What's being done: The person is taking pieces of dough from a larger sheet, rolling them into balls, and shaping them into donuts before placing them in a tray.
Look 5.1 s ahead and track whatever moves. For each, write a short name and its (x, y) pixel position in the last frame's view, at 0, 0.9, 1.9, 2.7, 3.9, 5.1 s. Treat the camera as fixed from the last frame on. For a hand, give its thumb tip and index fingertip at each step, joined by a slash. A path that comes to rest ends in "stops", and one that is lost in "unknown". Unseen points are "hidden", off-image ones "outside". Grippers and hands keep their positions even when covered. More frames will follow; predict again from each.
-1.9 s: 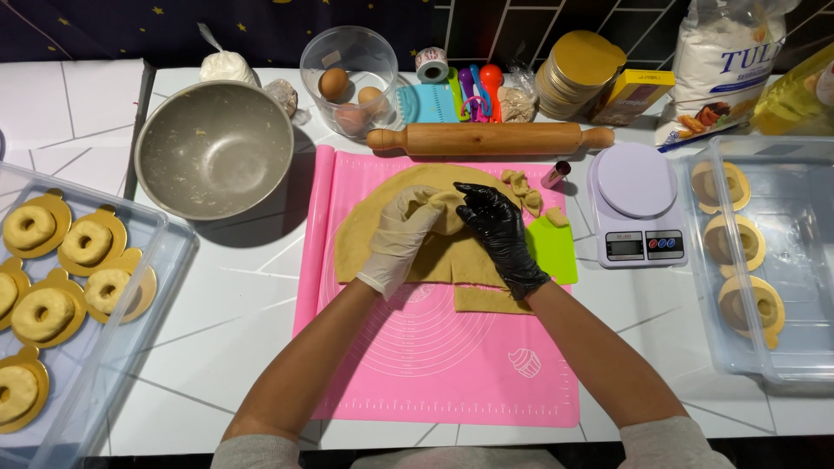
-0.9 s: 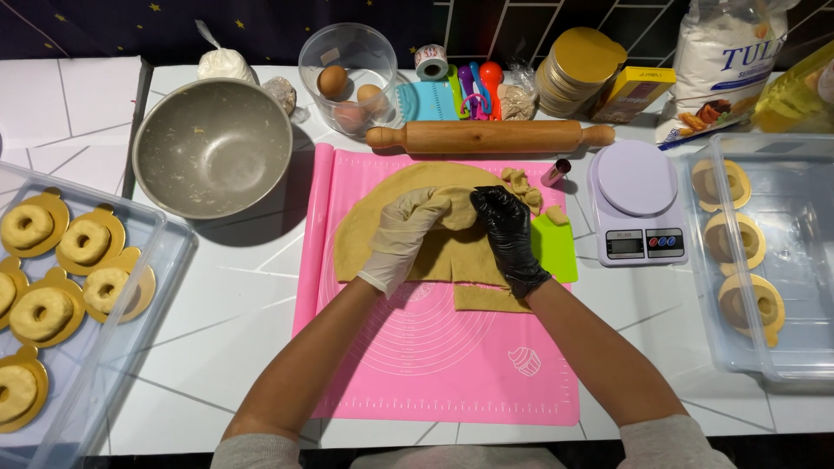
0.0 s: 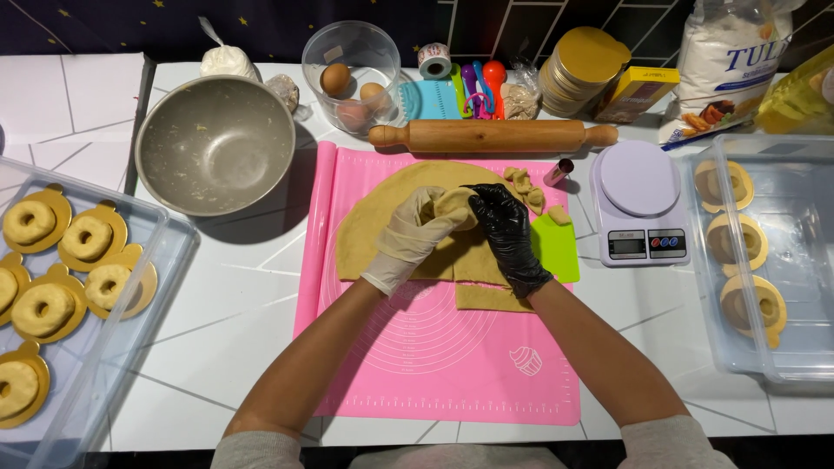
left hand: (464, 213)/(449, 200) (448, 201)/(443, 191) (450, 201)/(445, 199) (466, 208)/(455, 196) (447, 198)/(439, 195) (438, 190)/(437, 190)

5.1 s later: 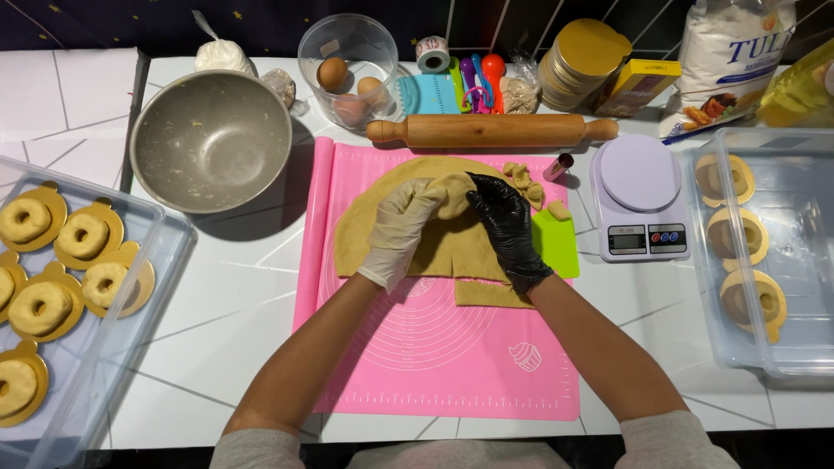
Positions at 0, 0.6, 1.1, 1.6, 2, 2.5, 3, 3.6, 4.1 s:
small piece of dough: (452, 194) (455, 200) (456, 210) (451, 211) stops
left hand: (437, 186)/(435, 186) (457, 200)/(449, 192) (452, 211)/(453, 196) (455, 208)/(449, 196) (459, 205)/(450, 193) (449, 197)/(446, 190) (437, 188)/(435, 183) (449, 195)/(441, 187) (459, 199)/(439, 186)
right hand: (466, 193)/(472, 173) (461, 195)/(468, 180) (467, 200)/(471, 200) (464, 199)/(465, 195) (471, 196)/(472, 195) (465, 198)/(469, 193) (462, 192)/(464, 183) stops

